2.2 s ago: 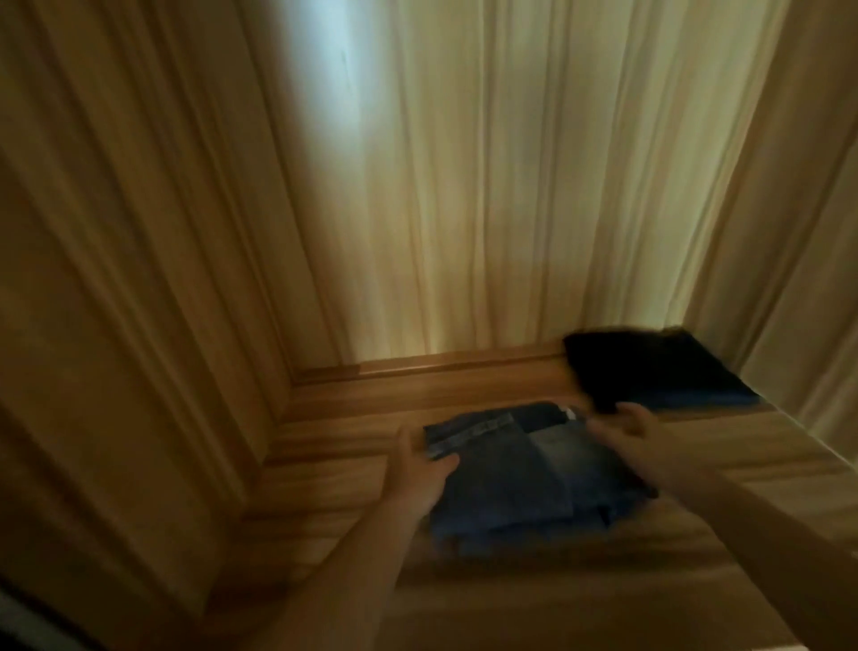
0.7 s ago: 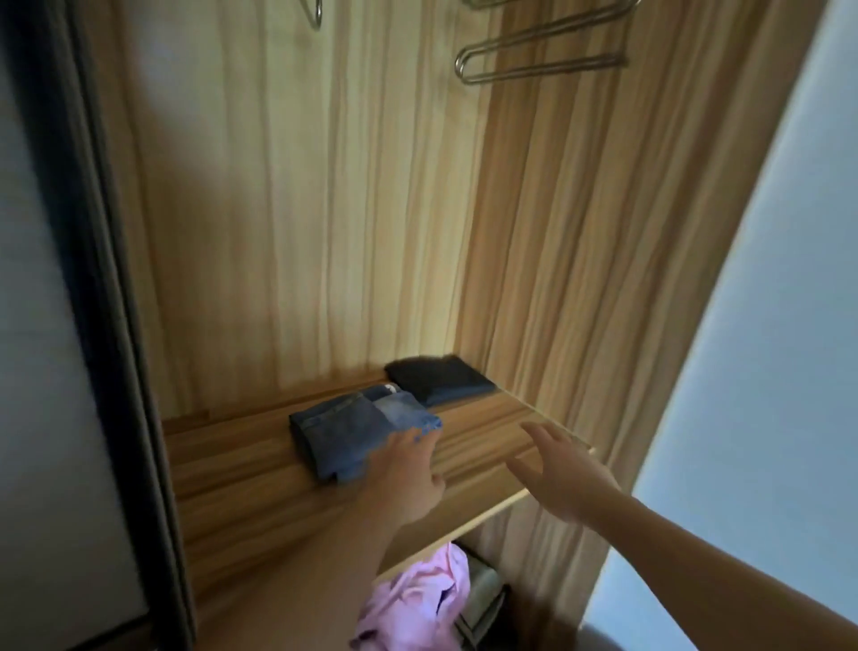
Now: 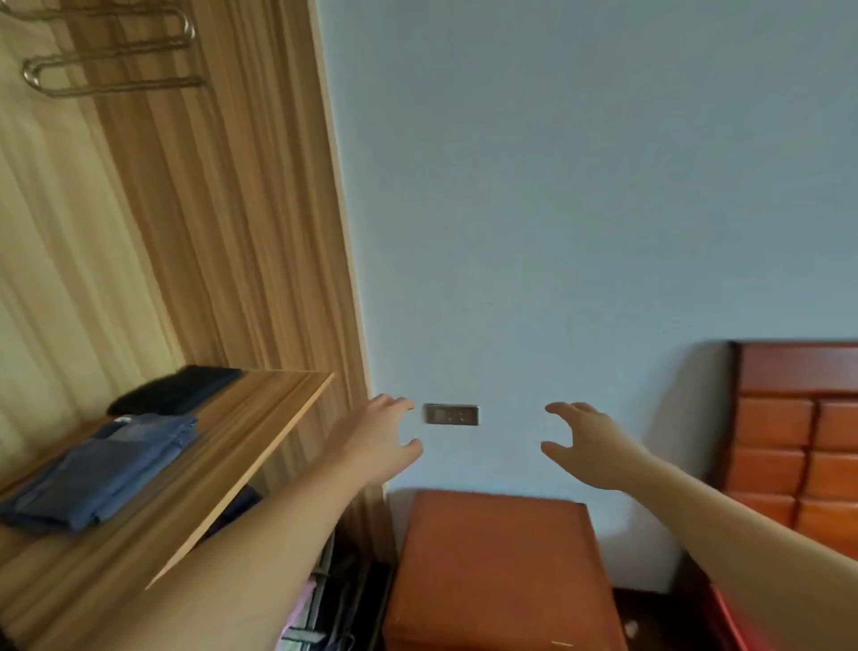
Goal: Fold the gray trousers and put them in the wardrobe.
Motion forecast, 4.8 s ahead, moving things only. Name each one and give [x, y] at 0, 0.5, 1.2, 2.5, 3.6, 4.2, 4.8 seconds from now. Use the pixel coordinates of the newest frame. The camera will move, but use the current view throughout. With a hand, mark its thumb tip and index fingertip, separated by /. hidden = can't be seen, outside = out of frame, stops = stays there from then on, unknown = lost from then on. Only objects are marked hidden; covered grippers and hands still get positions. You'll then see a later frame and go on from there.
left hand: [421, 437]/[414, 401] outside unknown

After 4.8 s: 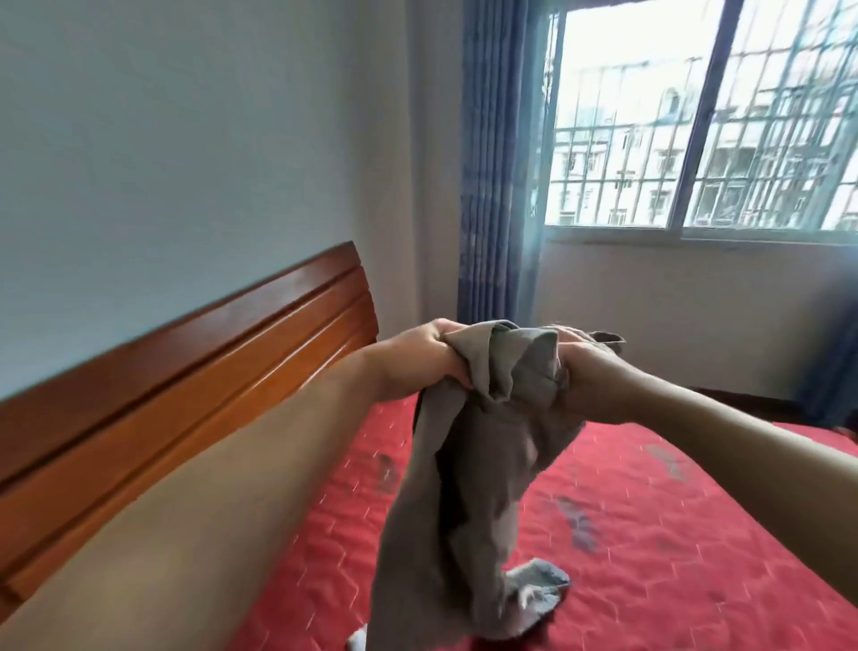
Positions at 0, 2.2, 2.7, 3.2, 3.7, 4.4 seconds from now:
gray trousers: [476, 470] [671, 280] outside outside outside outside
left hand: [469, 391]/[496, 379] [670, 219]/[672, 221] outside outside outside [707, 641]/[697, 609]
right hand: [534, 395]/[524, 380] outside outside outside outside outside/[734, 629]

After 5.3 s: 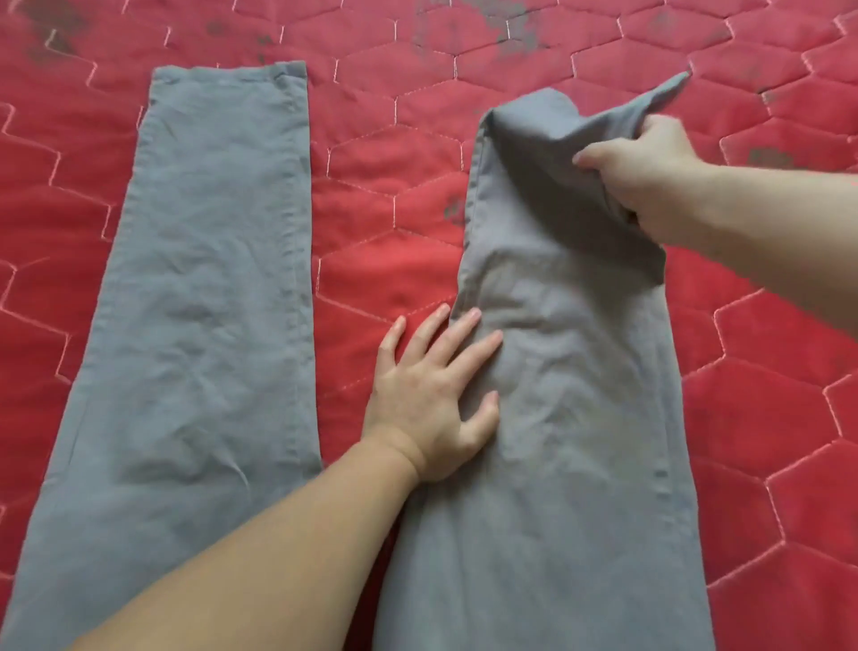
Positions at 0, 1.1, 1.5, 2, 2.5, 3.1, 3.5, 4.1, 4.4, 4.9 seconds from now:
gray trousers: [496, 470] outside outside outside [249, 468] [166, 572] outside outside outside outside
left hand: [495, 397]/[496, 339] outside outside [233, 591]/[237, 472] [222, 445]/[225, 375] [179, 423]/[199, 377] outside/[62, 602] outside outside outside
right hand: [574, 156]/[579, 140] outside outside [266, 648]/[301, 548] [226, 167]/[249, 180] [190, 362]/[197, 367] outside outside outside outside

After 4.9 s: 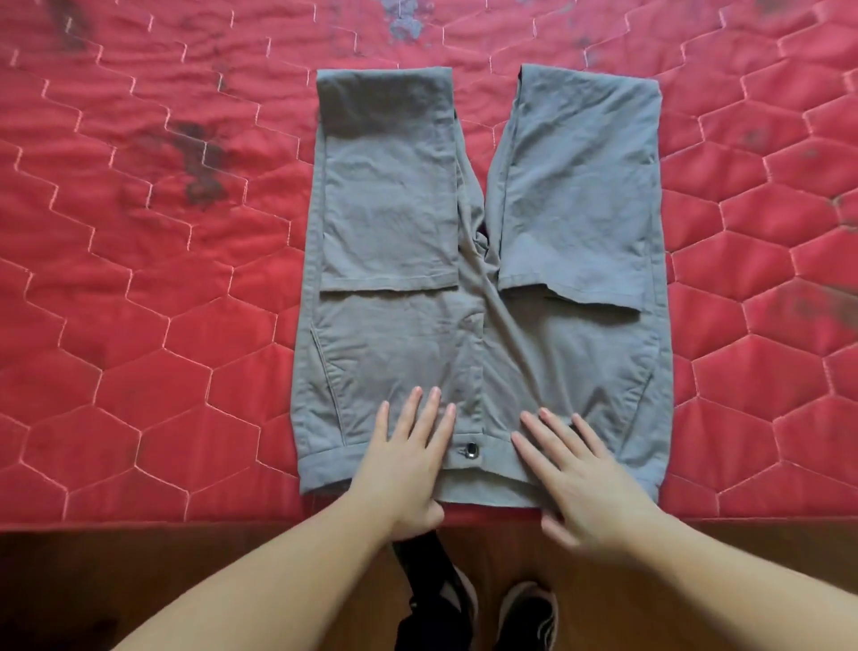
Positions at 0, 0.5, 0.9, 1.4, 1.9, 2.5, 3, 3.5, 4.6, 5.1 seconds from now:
gray trousers: [483, 295] [487, 289] [494, 301] [481, 254] [481, 259] [484, 260] [507, 338] [482, 261] stops
left hand: [436, 493]/[451, 399] [392, 454]/[413, 437] [398, 331]/[403, 340] [424, 235]/[424, 196] [455, 278]/[443, 233] [386, 356]/[412, 300] [357, 401]/[366, 404] [411, 257]/[397, 223] [570, 320]/[546, 271] [580, 286]/[544, 264]
right hand: [550, 527]/[524, 444] [580, 446]/[577, 452] [602, 335]/[599, 335] [541, 240]/[537, 206] [493, 271]/[509, 235] [585, 369]/[556, 325] [634, 365]/[630, 365] [534, 226]/[545, 188] [650, 288]/[668, 260] [644, 257]/[652, 265]

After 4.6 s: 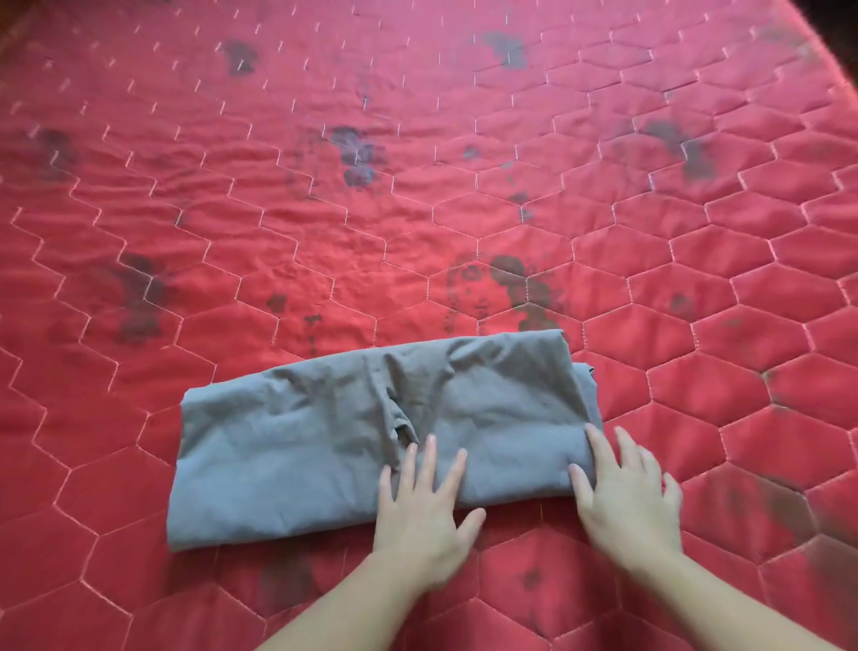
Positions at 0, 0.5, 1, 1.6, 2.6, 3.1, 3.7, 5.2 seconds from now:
gray trousers: [386, 436] [393, 434] [293, 438] [276, 447] [282, 455] [287, 444] [286, 443] [300, 482]
left hand: [480, 505]/[462, 441] [490, 469]/[464, 428] [311, 352]/[369, 393] [228, 445]/[244, 437] [213, 481]/[209, 486] [203, 455]/[183, 518] [214, 358]/[199, 387] [237, 504]/[262, 525]
right hand: [570, 467]/[593, 431] [562, 434]/[577, 434] [324, 453]/[331, 440] [208, 431]/[215, 394] [231, 387]/[284, 385] [261, 344]/[311, 354] [331, 350]/[336, 367] [323, 471]/[342, 476]

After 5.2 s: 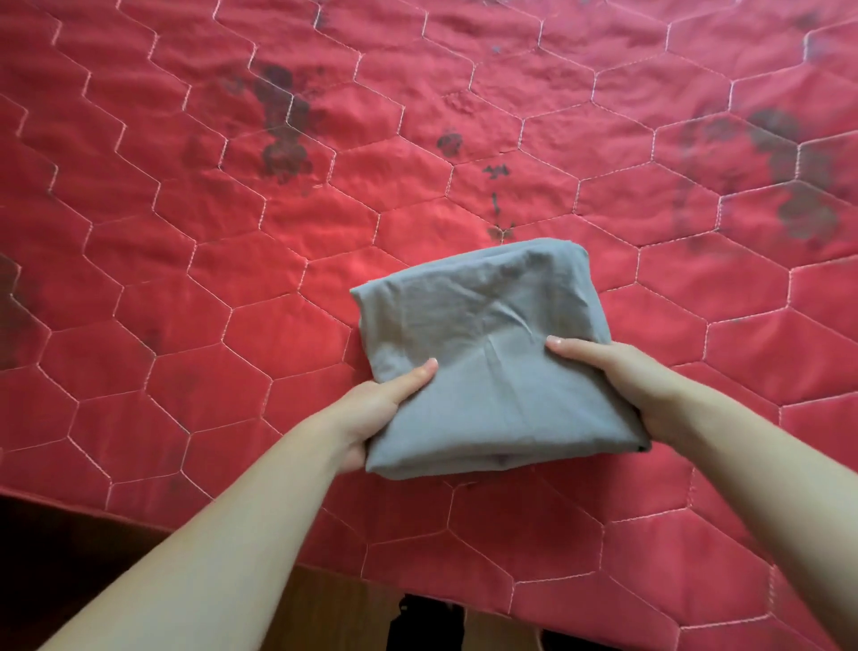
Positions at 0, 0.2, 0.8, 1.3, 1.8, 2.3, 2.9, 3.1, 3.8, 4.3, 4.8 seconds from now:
gray trousers: [493, 360] [517, 382] hidden hidden hidden hidden hidden hidden hidden hidden hidden
left hand: [443, 371]/[443, 397] [464, 384]/[463, 416] unknown
right hand: [546, 350]/[535, 360] [565, 374]/[564, 386] unknown

